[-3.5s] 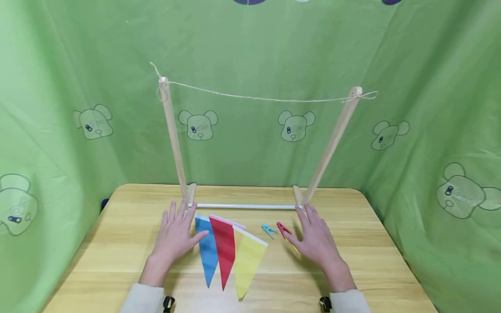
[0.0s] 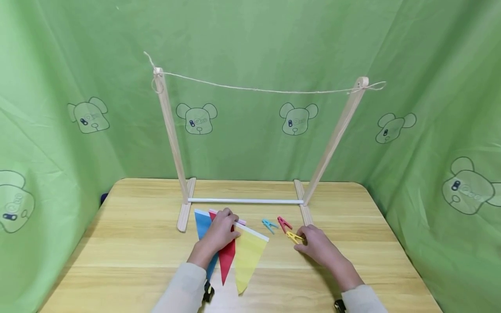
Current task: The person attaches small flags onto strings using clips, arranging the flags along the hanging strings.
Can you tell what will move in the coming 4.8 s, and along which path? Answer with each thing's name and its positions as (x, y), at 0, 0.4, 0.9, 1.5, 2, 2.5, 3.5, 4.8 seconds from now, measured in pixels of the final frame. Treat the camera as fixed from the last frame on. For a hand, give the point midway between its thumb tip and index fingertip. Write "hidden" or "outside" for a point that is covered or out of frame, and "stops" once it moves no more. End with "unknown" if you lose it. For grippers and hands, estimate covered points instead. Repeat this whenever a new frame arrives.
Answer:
yellow triangular flag: (249, 251) (249, 251) (249, 252) (249, 252) (249, 253) (251, 251) (252, 238) (248, 227)
yellow clothespin: (295, 237) (295, 237) (295, 237) (295, 237) (295, 238) (296, 238) (296, 232) (302, 211)
left hand: (252, 225) (252, 228) (252, 229) (252, 232) (252, 231) (254, 229) (253, 220) (251, 209)
right hand: (308, 241) (308, 241) (307, 241) (308, 241) (308, 241) (308, 241) (310, 235) (316, 213)

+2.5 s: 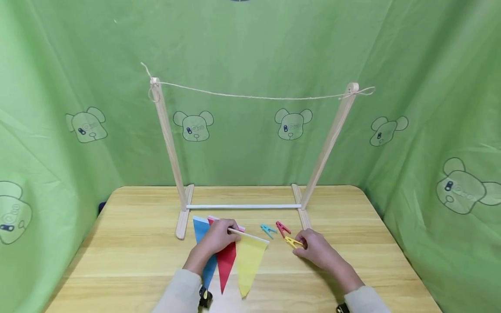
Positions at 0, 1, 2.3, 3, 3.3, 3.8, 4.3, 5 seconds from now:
yellow triangular flag: (250, 256) (250, 243) (246, 232) (245, 215) (245, 209) (245, 201) (249, 194) (253, 181)
yellow clothespin: (294, 243) (294, 237) (299, 215) (300, 201) (301, 195) (301, 188) (304, 180) (311, 164)
left hand: (252, 235) (251, 225) (248, 214) (250, 202) (250, 196) (250, 190) (251, 182) (253, 169)
right hand: (307, 245) (309, 239) (313, 217) (315, 203) (315, 197) (317, 190) (320, 180) (327, 165)

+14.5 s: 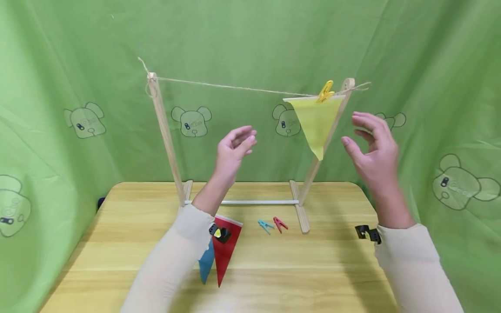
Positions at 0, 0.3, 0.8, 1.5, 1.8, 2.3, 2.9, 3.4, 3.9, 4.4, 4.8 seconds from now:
left hand: (264, 132) (253, 143) (245, 159) (238, 181) (232, 189) (229, 201) (225, 210) (223, 213) (224, 216) (225, 219) (226, 221)
right hand: (359, 130) (354, 142) (340, 163) (319, 187) (309, 195) (298, 209) (292, 218) (291, 222) (290, 227) stops

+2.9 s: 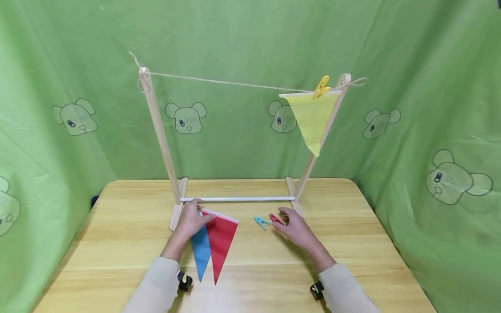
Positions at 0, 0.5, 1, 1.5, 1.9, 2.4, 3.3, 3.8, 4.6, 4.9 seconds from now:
red triangular flag: (221, 237) (221, 237) (219, 238) (220, 237) (219, 239) (219, 238) (219, 235) (225, 230) (228, 221) (229, 219)
red clothespin: (276, 220) (276, 219) (276, 220) (276, 219) (276, 220) (276, 220) (276, 220) (277, 219) (281, 211) (281, 209)
left hand: (221, 207) (220, 210) (221, 213) (221, 216) (222, 218) (222, 219) (222, 216) (223, 213) (225, 208) (228, 206)

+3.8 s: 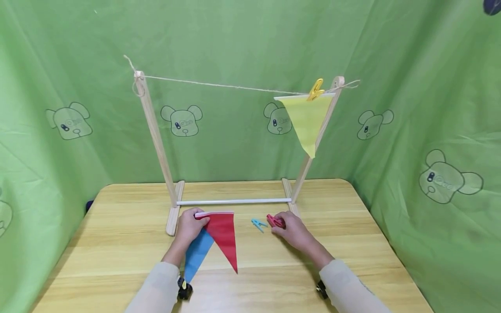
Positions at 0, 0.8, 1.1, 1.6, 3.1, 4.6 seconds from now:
red triangular flag: (222, 233) (225, 224) (226, 222) (225, 219) (226, 201) (230, 182)
red clothespin: (274, 221) (277, 213) (278, 211) (279, 206) (284, 189) (286, 169)
left hand: (220, 216) (222, 211) (225, 209) (224, 204) (227, 188) (228, 167)
right hand: (285, 224) (289, 216) (289, 213) (290, 208) (298, 192) (299, 171)

